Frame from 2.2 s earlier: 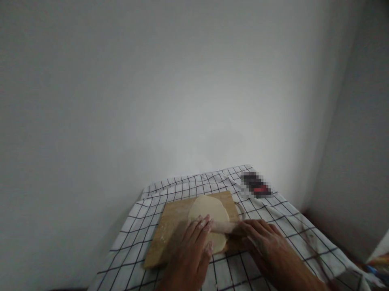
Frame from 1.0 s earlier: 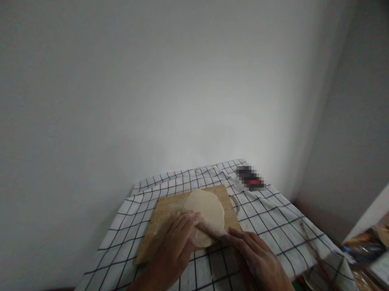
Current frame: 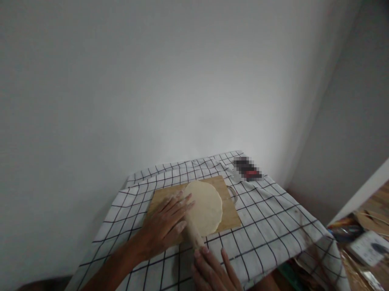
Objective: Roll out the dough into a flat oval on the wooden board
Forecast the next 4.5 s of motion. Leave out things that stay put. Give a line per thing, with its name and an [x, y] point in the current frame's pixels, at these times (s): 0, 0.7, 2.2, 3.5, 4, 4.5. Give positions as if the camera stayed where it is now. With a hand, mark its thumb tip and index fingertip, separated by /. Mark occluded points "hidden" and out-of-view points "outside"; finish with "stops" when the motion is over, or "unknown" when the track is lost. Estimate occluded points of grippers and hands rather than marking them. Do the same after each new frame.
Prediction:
wooden rolling pin: [193, 232] [213, 198] [208, 198] [198, 187] [194, 215] [199, 216]
left hand: [182, 220]/[194, 204] [200, 186]/[201, 178] [199, 196]/[198, 185] [183, 182]/[187, 180] [176, 221]/[183, 204] [185, 213]/[191, 196]
right hand: [200, 279]/[191, 271] [226, 174]/[221, 172] [221, 190]/[216, 188] [207, 177]/[207, 177] [221, 230]/[208, 219] [215, 221]/[209, 207]

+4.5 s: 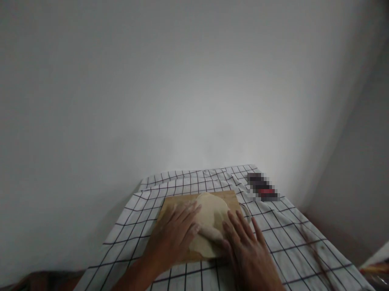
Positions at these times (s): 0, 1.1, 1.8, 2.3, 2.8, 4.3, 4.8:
wooden rolling pin: [210, 234] [219, 203] [217, 216] [210, 196] [213, 200] [205, 212] [230, 173]
left hand: [195, 227]/[202, 209] [213, 190]/[216, 186] [208, 228]/[214, 207] [202, 179]/[201, 181] [203, 198]/[205, 195] [180, 202]/[183, 196] [212, 217]/[211, 198]
right hand: [227, 242]/[221, 224] [231, 204]/[225, 200] [232, 209]/[225, 207] [222, 182]/[224, 188] [225, 196]/[221, 194] [221, 209]/[227, 206] [235, 183]/[239, 191]

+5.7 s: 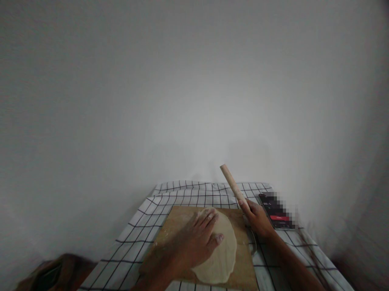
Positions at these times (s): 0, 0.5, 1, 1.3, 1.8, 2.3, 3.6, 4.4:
wooden rolling pin: [235, 189] [233, 191] [226, 199] [214, 224] [220, 208] [217, 209] [218, 212] [221, 218]
left hand: [219, 238]/[222, 217] [218, 229]/[216, 210] [190, 200]/[189, 189] [198, 213]/[204, 203] [211, 199]/[213, 193] [206, 202]/[209, 197] [205, 214]/[208, 205] [209, 226]/[213, 209]
right hand: [240, 202]/[241, 211] [239, 203]/[242, 213] [235, 211]/[241, 217] [222, 228]/[227, 228] [231, 201]/[233, 207] [229, 203]/[231, 209] [234, 205]/[229, 200] [233, 204]/[230, 203]

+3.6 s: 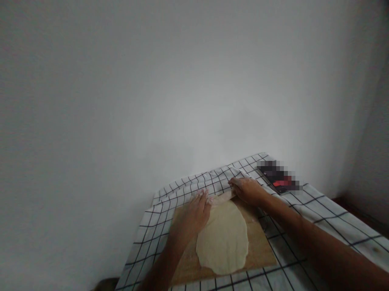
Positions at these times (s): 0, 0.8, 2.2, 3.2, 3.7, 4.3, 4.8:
wooden rolling pin: [221, 199] [225, 204] [229, 207] [224, 195] [230, 206] [221, 197] [223, 202]
left hand: [208, 205]/[210, 195] [215, 216]/[214, 198] [225, 233]/[222, 209] unknown
right hand: [234, 187]/[229, 183] [233, 186]/[230, 186] [236, 186]/[232, 188] [236, 183]/[237, 187] [235, 185]/[237, 190] [221, 179]/[223, 179] [232, 187]/[234, 190]

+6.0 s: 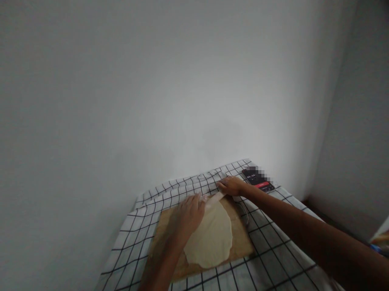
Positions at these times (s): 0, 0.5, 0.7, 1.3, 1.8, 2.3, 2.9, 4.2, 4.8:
wooden rolling pin: [213, 200] [211, 199] [213, 201] [213, 202] [221, 219] [219, 206] [218, 203] [222, 227] [219, 222]
left hand: [202, 203]/[204, 198] [198, 198]/[202, 193] [202, 202]/[205, 198] [200, 198]/[204, 193] [211, 222]/[213, 204] [208, 208]/[209, 198] [208, 201]/[209, 194] [212, 232]/[215, 212] [211, 229]/[211, 208]
right hand: [219, 185]/[223, 189] [219, 182]/[220, 184] [223, 187]/[224, 189] [223, 185]/[223, 188] [238, 211]/[230, 205] [228, 195]/[228, 196] [225, 187]/[225, 189] [239, 236]/[237, 212] [235, 220]/[232, 210]

